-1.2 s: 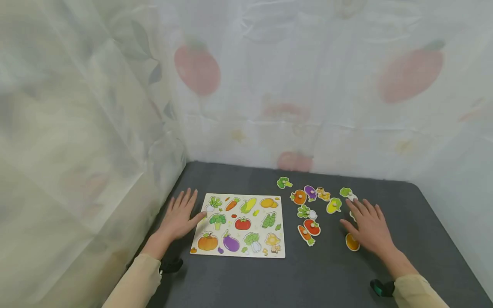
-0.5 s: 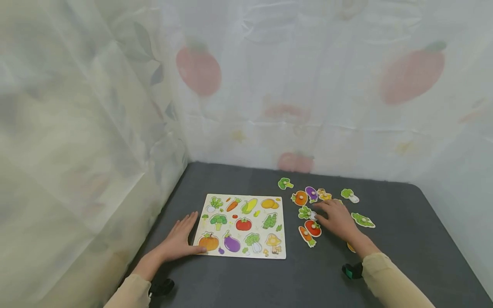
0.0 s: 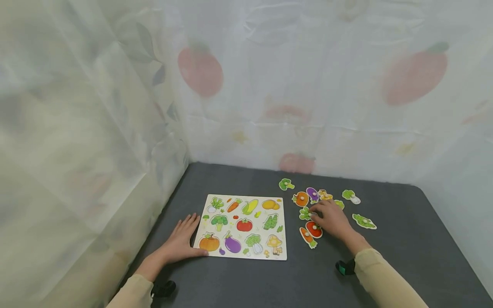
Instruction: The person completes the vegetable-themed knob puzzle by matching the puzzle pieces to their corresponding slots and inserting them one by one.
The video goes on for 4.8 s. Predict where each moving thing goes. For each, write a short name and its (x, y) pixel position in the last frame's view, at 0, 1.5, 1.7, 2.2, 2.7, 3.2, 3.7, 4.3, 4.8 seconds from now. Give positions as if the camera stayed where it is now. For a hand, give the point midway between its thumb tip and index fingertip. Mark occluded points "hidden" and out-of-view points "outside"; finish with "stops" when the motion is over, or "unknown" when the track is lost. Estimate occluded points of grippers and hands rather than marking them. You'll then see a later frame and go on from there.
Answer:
white radish puzzle piece: (307, 214) (307, 214) (307, 214) (307, 211) (294, 201) (264, 201) (231, 205) (214, 205) (213, 206)
right hand: (306, 216) (306, 216) (306, 217) (306, 215) (290, 203) (260, 202) (227, 204) (210, 205) (208, 206)

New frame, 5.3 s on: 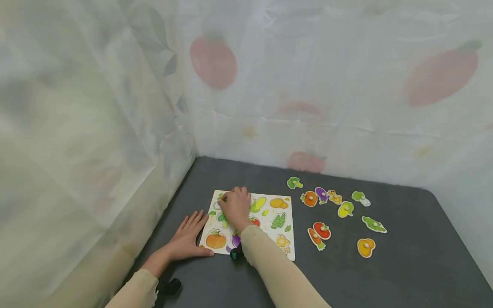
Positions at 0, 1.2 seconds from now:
right hand: (215, 202) (263, 182)

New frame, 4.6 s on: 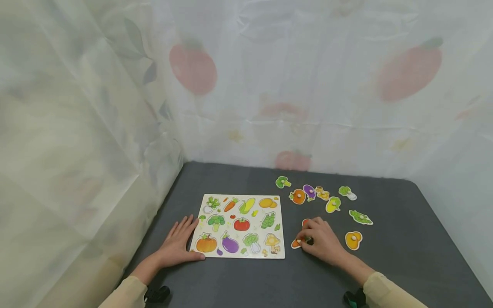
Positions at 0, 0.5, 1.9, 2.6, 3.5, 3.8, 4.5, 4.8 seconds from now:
orange carrot puzzle piece: (299, 242) (298, 242) (297, 240) (276, 208) (231, 205) stops
right hand: (294, 243) (293, 244) (291, 243) (271, 210) (228, 204) (226, 205) (223, 207) (223, 208)

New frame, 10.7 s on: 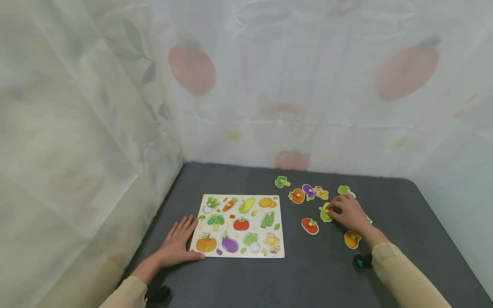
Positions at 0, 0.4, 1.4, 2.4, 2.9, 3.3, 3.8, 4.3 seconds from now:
yellow corn puzzle piece: (326, 212) (326, 212) (277, 200) (247, 206) stops
right hand: (323, 213) (323, 213) (273, 200) (244, 202) (242, 205) (241, 206) (241, 206) (246, 199)

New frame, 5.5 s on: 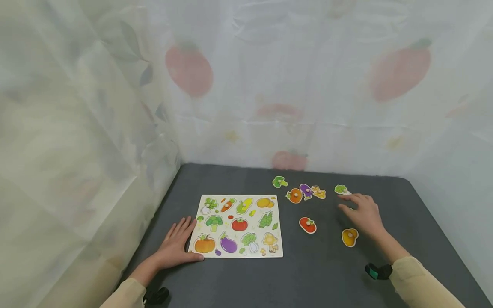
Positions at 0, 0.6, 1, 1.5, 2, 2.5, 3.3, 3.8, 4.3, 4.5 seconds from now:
golden potato puzzle piece: (350, 237) (349, 238) (349, 238) (349, 238) (346, 235) (345, 234) (308, 212) (278, 203) (266, 202) (265, 203)
right hand: (335, 203) (345, 235) (345, 236) (345, 238) (344, 236) (343, 236) (306, 213) (275, 205) (264, 202) (263, 203)

